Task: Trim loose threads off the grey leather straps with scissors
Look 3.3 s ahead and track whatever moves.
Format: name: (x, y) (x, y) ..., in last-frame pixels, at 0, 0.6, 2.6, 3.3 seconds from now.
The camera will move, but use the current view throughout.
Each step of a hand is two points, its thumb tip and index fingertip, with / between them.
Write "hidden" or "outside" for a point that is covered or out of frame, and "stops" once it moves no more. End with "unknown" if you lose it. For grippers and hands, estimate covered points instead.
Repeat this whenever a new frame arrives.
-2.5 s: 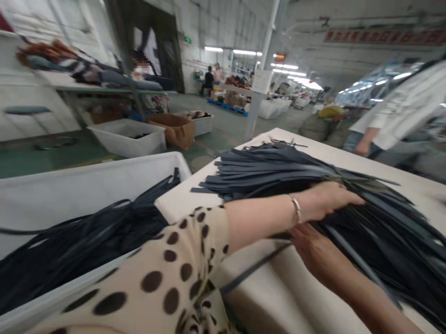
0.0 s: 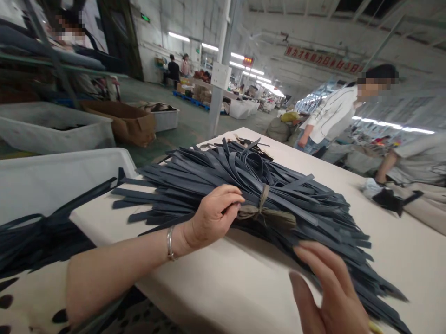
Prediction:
bundle of grey leather straps: (258, 195) (248, 203) (242, 203) (247, 202)
olive fabric tie: (263, 212) (258, 220) (265, 243) (253, 233)
left hand: (237, 204)/(245, 202) (251, 224)/(267, 202) (250, 229)/(266, 205) (251, 228)/(264, 208)
right hand: (293, 276)/(292, 250) (268, 234)/(270, 246) (354, 305)/(327, 282) (251, 247)/(249, 231)

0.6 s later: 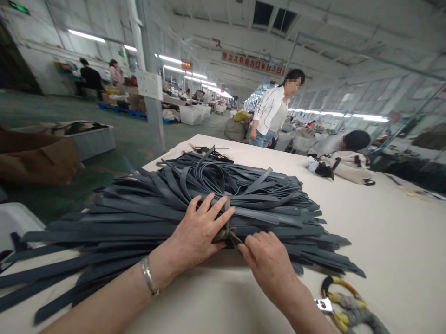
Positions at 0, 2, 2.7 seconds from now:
scissors with yellow and grey wrapped handles: (341, 308) (346, 330) (355, 329)
olive fabric tie: (230, 232) (243, 254) (229, 248)
right hand: (244, 242)/(249, 253) (322, 287)/(300, 271) (230, 264)/(225, 247)

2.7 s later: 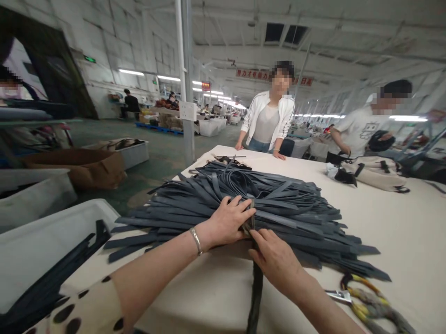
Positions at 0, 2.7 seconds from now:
bundle of grey leather straps: (240, 212) (266, 214)
olive fabric tie: (252, 237) (264, 188)
left hand: (249, 232)/(255, 212) (252, 183)/(251, 184)

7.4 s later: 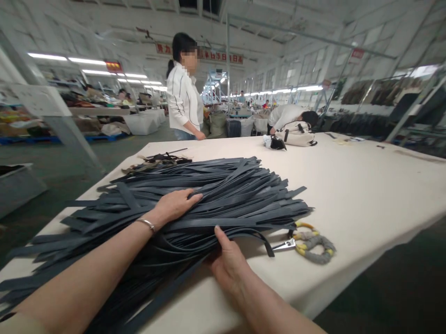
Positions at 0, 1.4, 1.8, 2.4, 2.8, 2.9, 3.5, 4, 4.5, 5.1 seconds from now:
bundle of grey leather straps: (181, 218) (209, 224) (198, 223) (211, 208) (220, 204) (223, 212) (229, 212) (226, 220) (230, 219) (230, 219)
scissors with yellow and grey wrapped handles: (303, 242) hidden (313, 227) (275, 226) (337, 216) (337, 207) (301, 202) (287, 209) (305, 209) (302, 214)
single grey leather strap: hidden hidden hidden hidden hidden hidden hidden hidden (242, 199) (251, 209)
left hand: (202, 195)/(196, 194) (210, 241)/(212, 230) (210, 217)/(210, 220) (239, 195)/(238, 188) (241, 213)/(247, 207) (244, 223)/(251, 221) (253, 196)/(252, 200) (245, 211)/(243, 208) (242, 201)/(243, 204) (249, 220)/(251, 221)

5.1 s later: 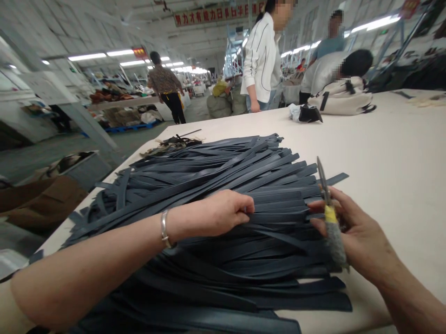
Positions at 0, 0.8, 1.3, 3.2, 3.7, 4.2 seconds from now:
scissors with yellow and grey wrapped handles: (330, 218) (344, 231) (346, 233) hidden hidden hidden
single grey leather strap: (251, 206) (245, 203) (245, 200) (273, 138) (105, 43) (190, 221)
left hand: (246, 220)/(250, 221) (247, 209)/(237, 218) (247, 207)/(239, 217) (251, 157)/(246, 168) unknown
right hand: (311, 220)/(319, 189) (325, 232)/(334, 204) (331, 236)/(336, 209) (317, 205)/(314, 183) (249, 157)/(252, 145) (257, 207)/(252, 192)

